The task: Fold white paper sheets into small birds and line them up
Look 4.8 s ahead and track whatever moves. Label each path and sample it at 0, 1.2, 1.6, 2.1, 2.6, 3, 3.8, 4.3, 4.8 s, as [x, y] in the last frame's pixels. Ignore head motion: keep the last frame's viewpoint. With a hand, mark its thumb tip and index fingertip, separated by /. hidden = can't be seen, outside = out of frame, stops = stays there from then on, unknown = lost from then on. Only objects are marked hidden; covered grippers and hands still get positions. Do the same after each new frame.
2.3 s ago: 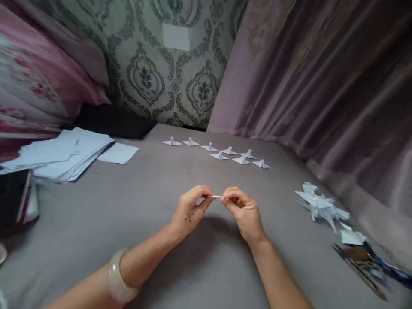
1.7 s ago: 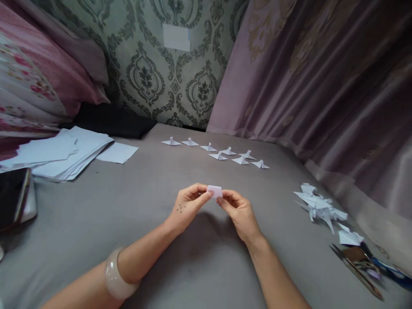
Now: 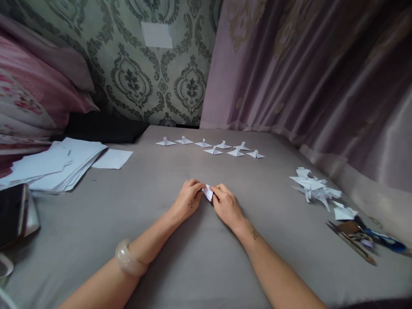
left hand: [200, 192]/[208, 188] [202, 189]/[202, 191] [202, 188]/[204, 187] [203, 200]/[207, 200] [214, 199]/[210, 195] [202, 188]/[204, 191] [209, 191]/[207, 188] [203, 193]/[206, 194] [199, 201]/[206, 195]
right hand: [215, 195]/[206, 188] [213, 187]/[211, 189] [212, 188]/[212, 188] [217, 195]/[208, 193] [224, 195]/[212, 191] [216, 190]/[213, 186] [216, 190]/[214, 186] [221, 194]/[212, 189] [217, 200]/[209, 195]

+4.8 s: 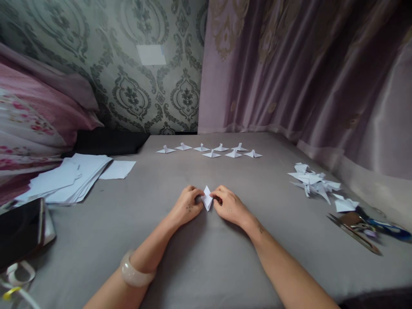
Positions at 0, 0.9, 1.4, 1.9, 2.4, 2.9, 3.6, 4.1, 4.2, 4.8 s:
folded white paper bird: [207, 198] [207, 198] [207, 198] [208, 199] [211, 192] [206, 184] [213, 189] [210, 191] stops
left hand: [199, 203]/[206, 196] [202, 195]/[203, 198] [202, 195]/[202, 195] [203, 197]/[204, 196] [209, 190]/[205, 183] [205, 185]/[205, 185] [208, 189]/[210, 185] [208, 190]/[208, 188] [209, 191]/[208, 190] [210, 190]/[204, 189]
right hand: [216, 200]/[209, 197] [213, 193]/[211, 197] [213, 194]/[213, 197] [212, 195]/[211, 190] [213, 188]/[212, 188] [217, 186]/[214, 181] [216, 184]/[212, 187] [215, 187]/[210, 190] [213, 189]/[209, 190] [211, 193]/[207, 189]

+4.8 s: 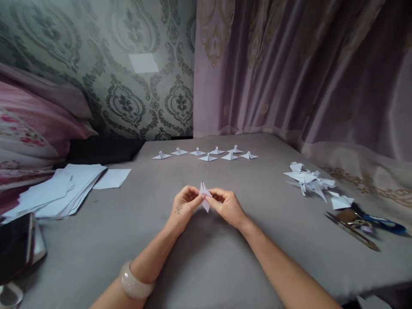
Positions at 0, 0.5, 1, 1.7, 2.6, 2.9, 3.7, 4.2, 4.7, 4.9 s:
left hand: [205, 195]/[200, 194] [205, 195]/[206, 196] [212, 200]/[212, 205] [211, 201]/[207, 207] [205, 196]/[206, 195] [203, 200]/[203, 197] [199, 202]/[202, 202] [199, 199]/[200, 202] stops
right hand: [206, 198]/[202, 194] [206, 197]/[209, 194] [208, 194]/[210, 194] [207, 196]/[207, 199] [207, 196]/[207, 197] [209, 197]/[209, 197] [211, 202]/[207, 203] stops

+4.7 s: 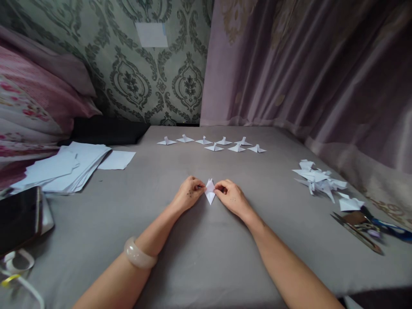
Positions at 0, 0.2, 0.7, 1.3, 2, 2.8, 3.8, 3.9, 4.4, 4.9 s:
left hand: [205, 188]/[206, 190] [205, 187]/[205, 191] [206, 191]/[206, 192] [207, 189]/[207, 192] [206, 190]/[205, 194] [206, 199]/[212, 199] [207, 195]/[206, 193] [208, 191]/[205, 191] [208, 189]/[211, 188] [206, 189]/[211, 188]
right hand: [216, 191]/[214, 190] [217, 191]/[214, 192] [217, 191]/[214, 193] [217, 190]/[215, 194] [215, 191]/[216, 194] [219, 196]/[211, 196] [221, 193]/[216, 193] [219, 193]/[214, 194] [217, 189]/[211, 182] [219, 189]/[212, 186]

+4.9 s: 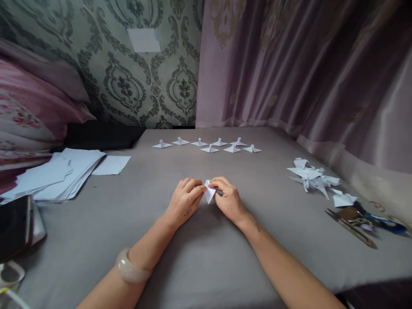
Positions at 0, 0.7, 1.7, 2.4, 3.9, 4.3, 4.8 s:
right hand: [214, 190]/[207, 187] [211, 193]/[208, 196] [209, 191]/[210, 194] [209, 192]/[211, 195] [213, 189]/[211, 191] [210, 197]/[211, 192] [209, 197]/[209, 193]

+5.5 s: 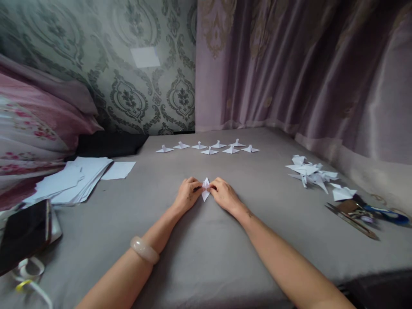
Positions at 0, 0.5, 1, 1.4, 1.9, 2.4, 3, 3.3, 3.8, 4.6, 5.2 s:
right hand: [209, 188]/[207, 189] [220, 182]/[214, 176] [221, 178]/[219, 173] [221, 179]/[220, 174] [216, 185]/[212, 185] [214, 186]/[208, 187] [207, 182]/[206, 187] [207, 183]/[208, 187] [208, 184]/[211, 187] [210, 184]/[212, 188] [210, 185]/[209, 186]

